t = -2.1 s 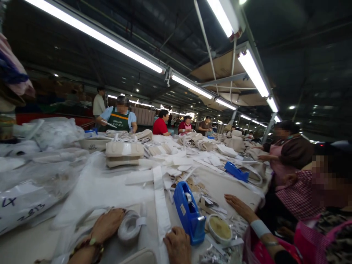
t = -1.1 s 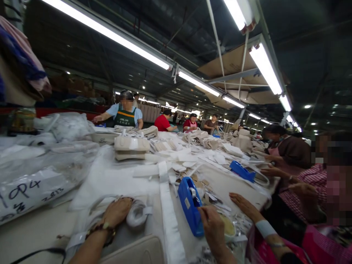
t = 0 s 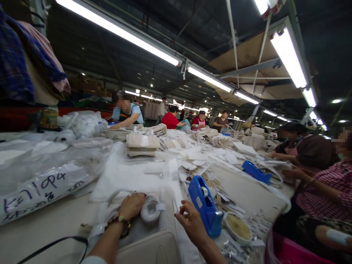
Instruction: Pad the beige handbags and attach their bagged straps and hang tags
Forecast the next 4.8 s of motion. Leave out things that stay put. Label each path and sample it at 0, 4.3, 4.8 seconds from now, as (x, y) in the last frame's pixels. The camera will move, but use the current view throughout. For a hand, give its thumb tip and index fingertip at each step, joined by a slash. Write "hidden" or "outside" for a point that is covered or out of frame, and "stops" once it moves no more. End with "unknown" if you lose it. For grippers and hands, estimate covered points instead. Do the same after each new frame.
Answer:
beige handbag: (142, 242) (140, 239) outside
left hand: (141, 199)/(143, 203) (124, 203)/(128, 208) (126, 204)/(128, 205)

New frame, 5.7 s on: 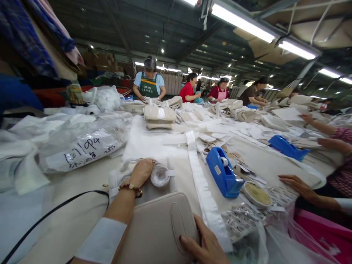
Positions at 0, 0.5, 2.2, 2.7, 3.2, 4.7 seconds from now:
beige handbag: (151, 219) (153, 222) (140, 186) (146, 192) (136, 207) (142, 206)
small white snap cover: hidden hidden (129, 164) (129, 164) (129, 164) (127, 173)
left hand: (156, 165)/(152, 168) (152, 176)/(155, 171) unknown
right hand: (183, 238)/(183, 215) (189, 237)/(178, 217) (65, 226)/(82, 190) (80, 260)/(85, 223) (141, 186)/(139, 174) (142, 174)/(145, 176)

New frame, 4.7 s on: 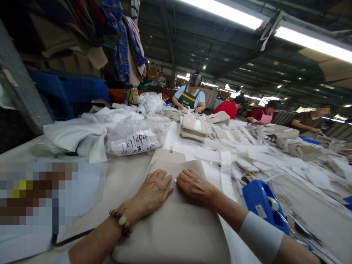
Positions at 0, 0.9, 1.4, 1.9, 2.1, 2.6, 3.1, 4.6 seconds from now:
beige handbag: (173, 216) (171, 210) (177, 203) (177, 211) (175, 206) (170, 204) (166, 209) (165, 213)
white tissue padding sheet: (234, 242) (234, 242) (234, 242) hidden hidden hidden hidden (252, 250)
left hand: (170, 189)/(172, 180) (170, 189)/(173, 179) (169, 189)/(171, 178) (170, 189)/(172, 178) (169, 188)/(172, 178) (144, 182)/(146, 169) (145, 147)/(144, 146) (172, 184)/(174, 172)
right hand: (178, 182)/(179, 185) (210, 242)/(204, 249) unknown

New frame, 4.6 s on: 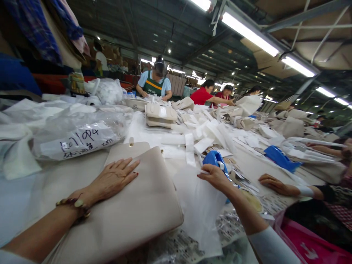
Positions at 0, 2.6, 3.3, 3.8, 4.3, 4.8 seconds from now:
beige handbag: (129, 202) (134, 183) (132, 183) (136, 185) (135, 181) (131, 170)
white tissue padding sheet: (198, 202) (125, 178) (123, 181) (135, 179) (134, 178) (132, 173)
right hand: (198, 175)/(201, 177) (131, 182)/(125, 164) (127, 183)/(121, 164) (139, 162)/(141, 159) (141, 159)/(143, 163) (136, 163)/(141, 163)

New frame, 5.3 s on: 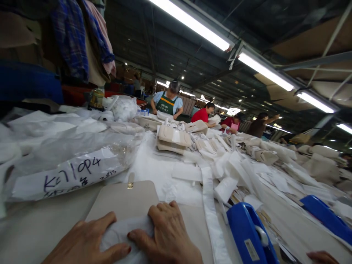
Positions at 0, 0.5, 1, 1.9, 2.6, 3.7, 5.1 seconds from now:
beige handbag: (127, 235) outside outside outside outside outside hidden
white tissue padding sheet: (125, 241) outside outside outside outside outside outside
right hand: (134, 233)/(148, 221) (130, 229)/(146, 220) (126, 233)/(144, 220) (119, 247)/(142, 230) (154, 227)/(154, 218) outside outside/(162, 259)

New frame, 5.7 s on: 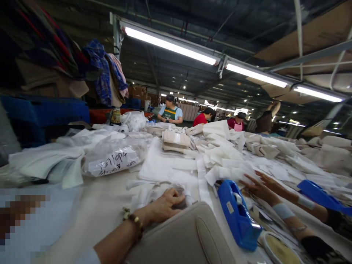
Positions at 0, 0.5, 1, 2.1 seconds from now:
beige handbag: (176, 235) (163, 249) outside outside
left hand: (185, 218)/(187, 208) (170, 247)/(185, 228) outside/(185, 231) outside/(124, 261)

